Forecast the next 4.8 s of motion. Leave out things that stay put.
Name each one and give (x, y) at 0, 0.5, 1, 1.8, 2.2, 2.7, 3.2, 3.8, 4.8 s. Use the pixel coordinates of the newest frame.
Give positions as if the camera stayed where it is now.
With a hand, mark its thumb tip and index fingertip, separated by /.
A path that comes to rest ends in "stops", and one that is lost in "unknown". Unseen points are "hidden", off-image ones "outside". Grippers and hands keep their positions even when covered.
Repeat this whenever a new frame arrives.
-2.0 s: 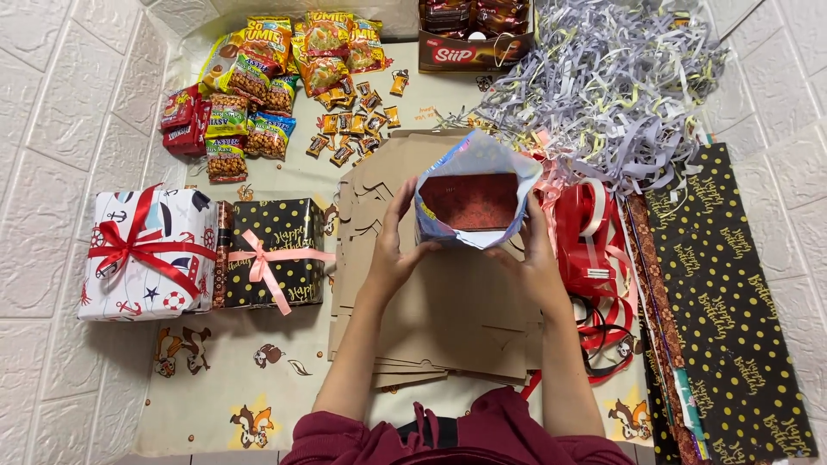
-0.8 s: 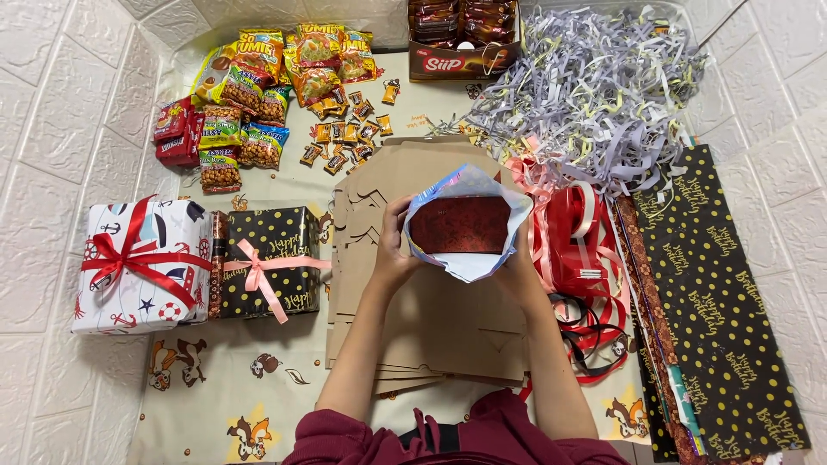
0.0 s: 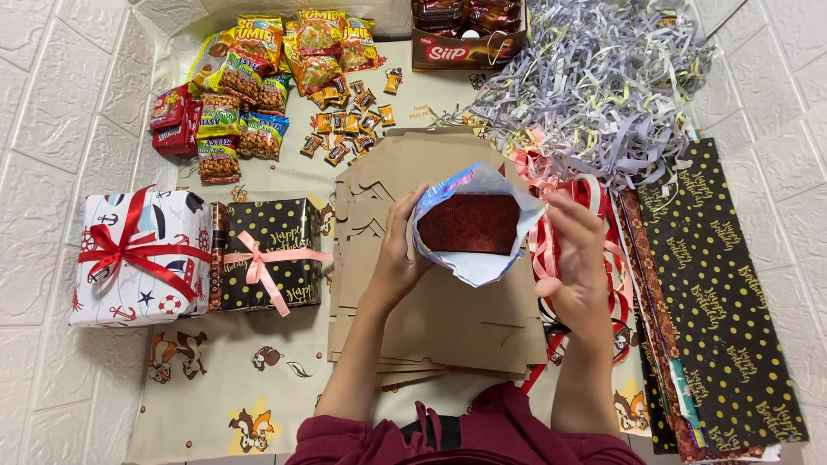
box partly wrapped in blue patterned paper: (470, 225) (468, 232) (467, 231) (475, 227) (472, 234) (471, 255) (474, 245) (474, 237) (473, 237)
left hand: (450, 250)/(422, 191) (449, 255)/(422, 196) (448, 253)/(422, 198) (460, 257)/(427, 198) (452, 262)/(426, 204) (446, 266)/(429, 218) (451, 261)/(429, 209) (446, 257)/(426, 203) (440, 248)/(424, 203)
right hand: (542, 298)/(552, 206) (533, 248)/(525, 273) (531, 253)/(521, 250) (471, 275)/(470, 244) (471, 255)/(471, 250) (455, 208)/(450, 210) (495, 210)/(491, 185) (509, 210)/(502, 182) (538, 214)/(555, 166)

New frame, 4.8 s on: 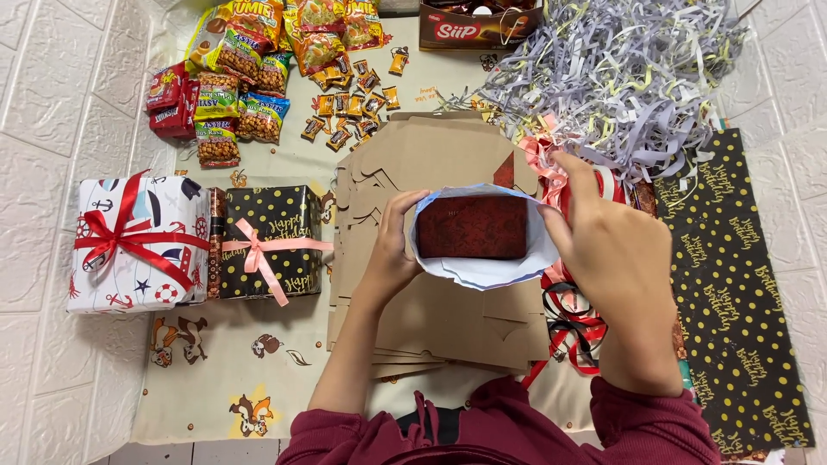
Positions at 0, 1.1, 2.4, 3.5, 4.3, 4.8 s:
box partly wrapped in blue patterned paper: (476, 231) (478, 218) (476, 205) stops
left hand: (440, 241)/(425, 194) (442, 246)/(413, 196) (448, 239)/(442, 194) (475, 243)/(470, 211) stops
right hand: (545, 209)/(566, 157) (514, 256)/(530, 204) (490, 240)/(522, 189) stops

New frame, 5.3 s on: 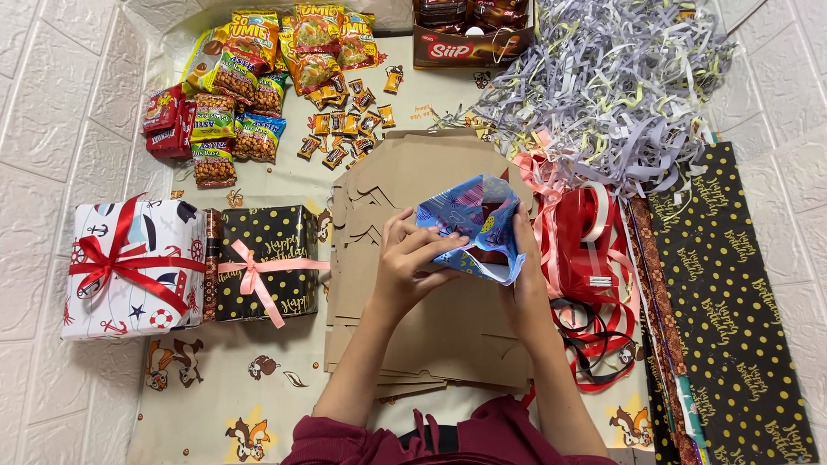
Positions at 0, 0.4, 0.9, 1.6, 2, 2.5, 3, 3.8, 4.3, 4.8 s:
left hand: (470, 271)/(464, 241) (471, 272)/(464, 241) (473, 287)/(466, 253) (476, 271)/(470, 273) (491, 278)/(485, 272) (510, 281)/(498, 295) (520, 300)/(508, 276) (456, 258)/(425, 213) (451, 257)/(436, 223) (453, 263)/(460, 236)

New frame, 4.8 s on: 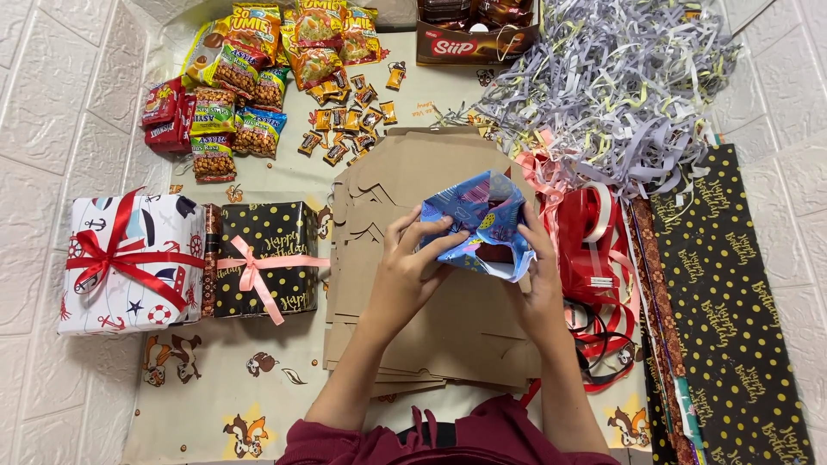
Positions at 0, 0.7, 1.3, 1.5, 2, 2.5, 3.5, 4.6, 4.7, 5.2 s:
left hand: (455, 262)/(463, 235) (485, 271)/(481, 262) (484, 270)/(480, 260) (487, 279)/(479, 269) (491, 272)/(487, 273) (484, 282)/(483, 276) (481, 280)/(423, 240) (476, 274)/(430, 259) (471, 273)/(437, 260) (455, 271)/(437, 248)
right hand: (498, 265)/(520, 226) (506, 255)/(495, 234) (489, 274)/(512, 242) (491, 270)/(496, 248) (491, 260)/(494, 258) (495, 260)/(486, 269) (525, 269)/(552, 234) (473, 220)/(492, 207) (468, 216)/(487, 202) (433, 284)/(451, 251)

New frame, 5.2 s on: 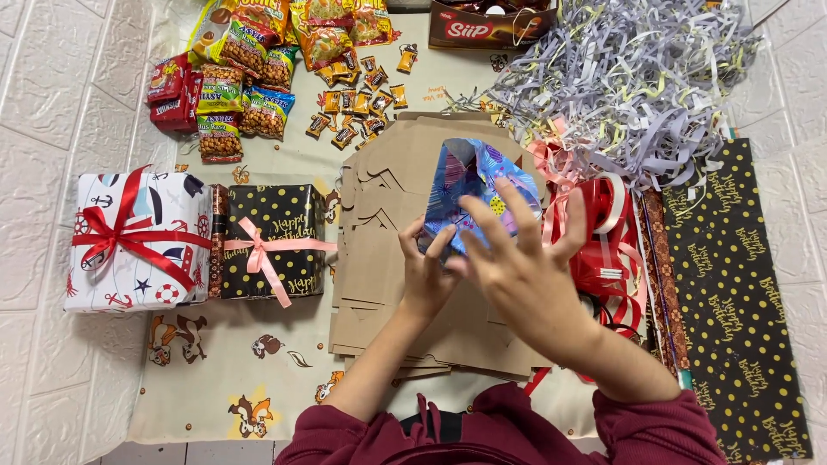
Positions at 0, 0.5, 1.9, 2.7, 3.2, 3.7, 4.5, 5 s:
box partly wrapped in blue patterned paper: (476, 208) (464, 195) (485, 218) (490, 209) (489, 216) (491, 216) (491, 210) (489, 209)
left hand: (467, 255)/(450, 231) (452, 252)/(426, 214) (443, 255)/(473, 218) (489, 260)/(489, 224) (490, 258)/(491, 247) (494, 257)/(495, 240) (490, 250)/(486, 226) (489, 252)/(484, 234)
right hand: (448, 266)/(467, 233) (563, 207)/(549, 192) (497, 196)/(496, 177) (499, 256)/(502, 232) (511, 258)/(505, 239) (551, 199)/(525, 211) (547, 238)/(508, 213) (494, 255)/(497, 232)

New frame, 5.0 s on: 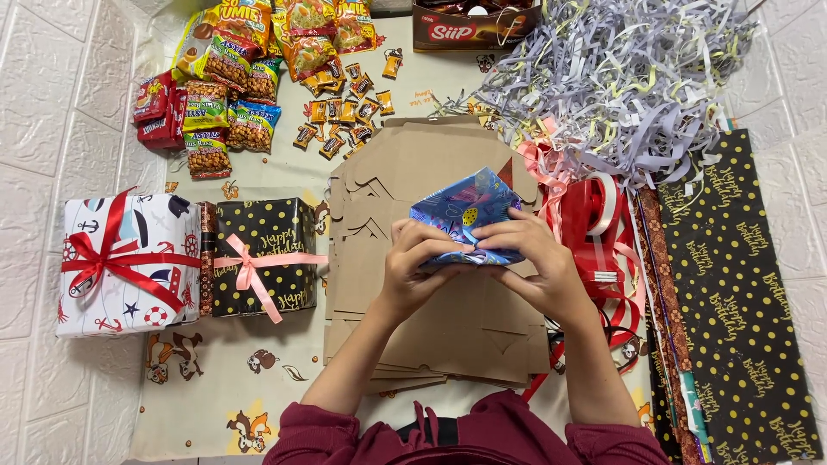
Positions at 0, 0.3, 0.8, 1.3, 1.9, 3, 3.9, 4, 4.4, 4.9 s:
box partly wrapped in blue patterned paper: (469, 222) (472, 226) (467, 222) (466, 219) (471, 225) (479, 245) (478, 234) (478, 235) (462, 233) (474, 252)
left hand: (471, 265)/(464, 248) (474, 272)/(467, 259) (471, 266)/(470, 248) (471, 264)/(469, 255) (470, 273)/(464, 258) (461, 247)/(432, 196) (460, 246)/(450, 203) (457, 244)/(448, 203) (442, 227)/(441, 194) (458, 233)/(481, 210)
right hand: (477, 269)/(478, 246) (519, 250)/(493, 230) (504, 233)/(490, 248) (495, 232)/(479, 233) (488, 269)/(490, 252) (476, 274)/(498, 211) (479, 239)/(472, 245) (479, 238)/(469, 244) (548, 218)/(537, 213) (513, 239)/(512, 207)

